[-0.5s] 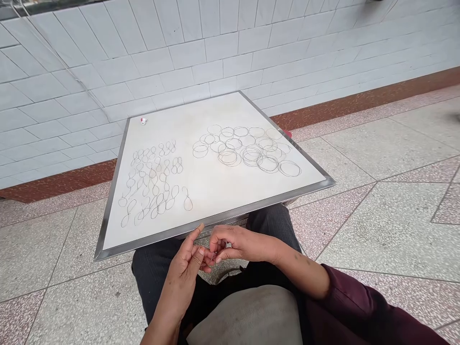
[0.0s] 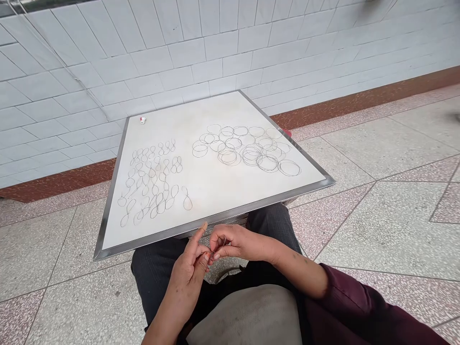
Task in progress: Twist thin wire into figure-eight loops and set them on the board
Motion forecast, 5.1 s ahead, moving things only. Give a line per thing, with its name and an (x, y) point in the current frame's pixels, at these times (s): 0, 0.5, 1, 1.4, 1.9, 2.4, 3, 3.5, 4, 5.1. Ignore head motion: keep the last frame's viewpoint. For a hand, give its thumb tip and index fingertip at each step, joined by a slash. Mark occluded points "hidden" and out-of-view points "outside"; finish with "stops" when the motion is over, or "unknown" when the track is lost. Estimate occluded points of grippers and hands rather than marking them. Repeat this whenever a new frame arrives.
thin wire loop: (212, 254) (213, 248) (210, 243) (209, 239) (210, 241) (209, 237) (206, 237) (204, 235) (201, 234) (200, 235)
left hand: (209, 251)/(205, 226) (210, 253)/(200, 224) (207, 247)/(191, 220) (207, 242)/(189, 220) (210, 246)/(188, 222) (207, 241)/(192, 223) (208, 243)/(191, 221) (206, 241)/(186, 220) (204, 235)/(182, 218) (202, 234)/(181, 217)
right hand: (213, 260)/(214, 254) (212, 254)/(214, 253) (207, 245)/(211, 246) (207, 240)/(210, 240) (208, 241)/(212, 245) (206, 234)/(211, 243) (204, 241)/(210, 242) (203, 239)/(206, 241) (203, 234)/(202, 236) (201, 233)/(201, 236)

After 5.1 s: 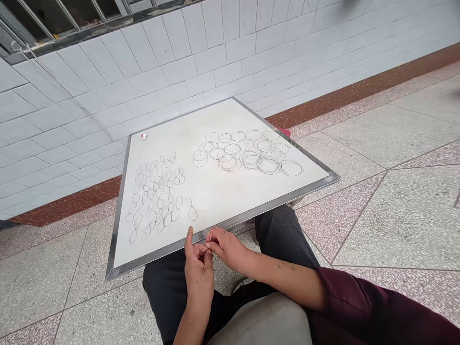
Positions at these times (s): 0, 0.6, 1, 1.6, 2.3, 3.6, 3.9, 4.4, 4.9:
thin wire loop: (208, 245) (214, 239) (217, 240) (217, 236) (214, 246) (211, 246) (209, 240) (202, 214) (202, 211)
left hand: (210, 245)/(188, 229) (206, 241)/(194, 229) (207, 245)/(200, 234) (209, 249)/(201, 234) (206, 252)/(201, 235) (213, 252)/(203, 237) (206, 246)/(200, 236) (176, 258)/(172, 252) (175, 260)/(172, 255)
right hand: (209, 244)/(209, 247) (210, 236)/(213, 236) (211, 237)/(214, 237) (213, 232)/(217, 231) (211, 242)/(215, 241) (212, 242)/(214, 243) (209, 234)/(211, 233) (205, 209)/(202, 202) (204, 205)/(203, 201)

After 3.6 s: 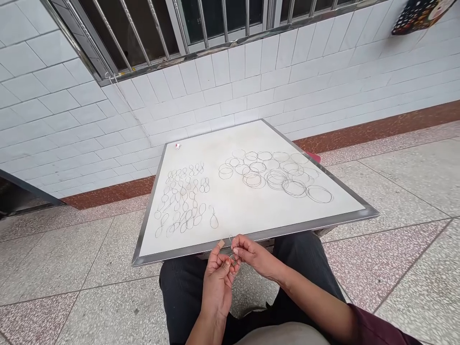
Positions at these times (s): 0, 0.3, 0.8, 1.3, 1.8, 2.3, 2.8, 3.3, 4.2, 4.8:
thin wire loop: (231, 253) (230, 247) (223, 222) (223, 220) (224, 232) (225, 237) (226, 242) (225, 243) stops
left hand: (233, 259)/(224, 243) (227, 251)/(221, 242) (197, 257)/(193, 252) (195, 259)/(192, 254) (215, 227)/(213, 221) (221, 236)/(218, 228) (224, 240)/(222, 233) (219, 239)/(222, 234) (221, 241)/(221, 234) (220, 241)/(219, 232)
right hand: (232, 249)/(234, 251) (229, 241)/(231, 241) (226, 218)/(224, 211) (226, 214)/(225, 210) (225, 220)/(225, 219) (224, 229)/(227, 225) (224, 232)/(226, 233) (224, 234)/(226, 232) (219, 237)/(223, 234) (220, 244)/(220, 236)

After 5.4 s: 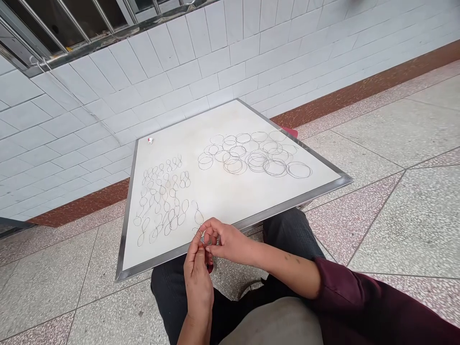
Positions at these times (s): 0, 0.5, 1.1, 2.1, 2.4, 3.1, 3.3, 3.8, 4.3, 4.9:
left hand: (202, 244)/(200, 231) (202, 244)/(197, 229) (205, 244)/(200, 230) (205, 243)/(199, 229) (208, 243)/(208, 231) (211, 245)/(209, 229) (212, 246)/(211, 229) (214, 246)/(218, 234) (213, 245)/(203, 228) (210, 243)/(203, 231)
right hand: (207, 250)/(200, 236) (207, 249)/(202, 232) (210, 252)/(198, 237) (210, 246)/(204, 240) (208, 247)/(206, 243) (207, 245)/(211, 242) stops

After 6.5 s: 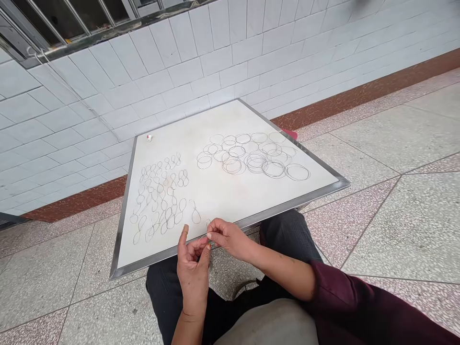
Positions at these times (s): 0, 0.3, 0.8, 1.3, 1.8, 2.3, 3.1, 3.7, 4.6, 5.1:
thin wire loop: (209, 237) (210, 234) (210, 230) (215, 225) (211, 229) (208, 231) stops
left hand: (208, 243)/(185, 227) (208, 243)/(188, 227) (207, 242)/(186, 229) (206, 240)/(191, 226) (200, 239)/(191, 227) (198, 239)/(191, 228) (201, 237)/(193, 226) (201, 237)/(191, 225) (211, 236)/(192, 223) (209, 237)/(191, 224)
right hand: (207, 236)/(210, 236) (208, 233)/(210, 233) (207, 230)/(211, 232) (211, 226)/(215, 227) (208, 232)/(212, 231) (207, 235)/(209, 232) (207, 233)/(210, 231) (208, 232)/(210, 231) (209, 235)/(210, 233) (211, 236)/(210, 226)

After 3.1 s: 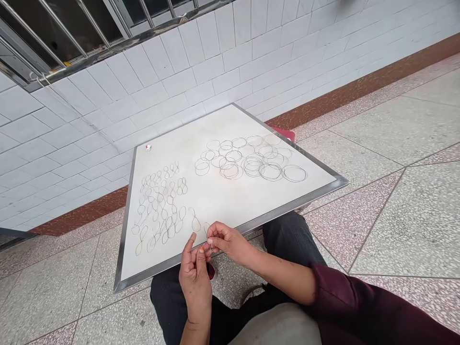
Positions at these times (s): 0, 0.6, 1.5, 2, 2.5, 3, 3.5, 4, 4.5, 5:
thin wire loop: (208, 239) (208, 239) (208, 241) (209, 242) (209, 241) (208, 241) (210, 253) (215, 254) (214, 244) (205, 215)
left hand: (201, 247)/(193, 235) (200, 246)/(191, 234) (210, 245)/(192, 232) (208, 246)/(191, 233) (210, 247)/(193, 233) (211, 247)/(194, 235) (213, 256)/(193, 240) (215, 264)/(195, 244) (209, 261)/(196, 245) (189, 279)/(186, 266)
right hand: (206, 242)/(209, 239) (207, 241)/(210, 239) (208, 243)/(210, 242) (210, 245)/(210, 235) (212, 243)/(207, 239) (211, 244)/(215, 235) (209, 257)/(211, 255) (210, 255)/(215, 254) (210, 248)/(215, 247) (206, 213)/(206, 213)

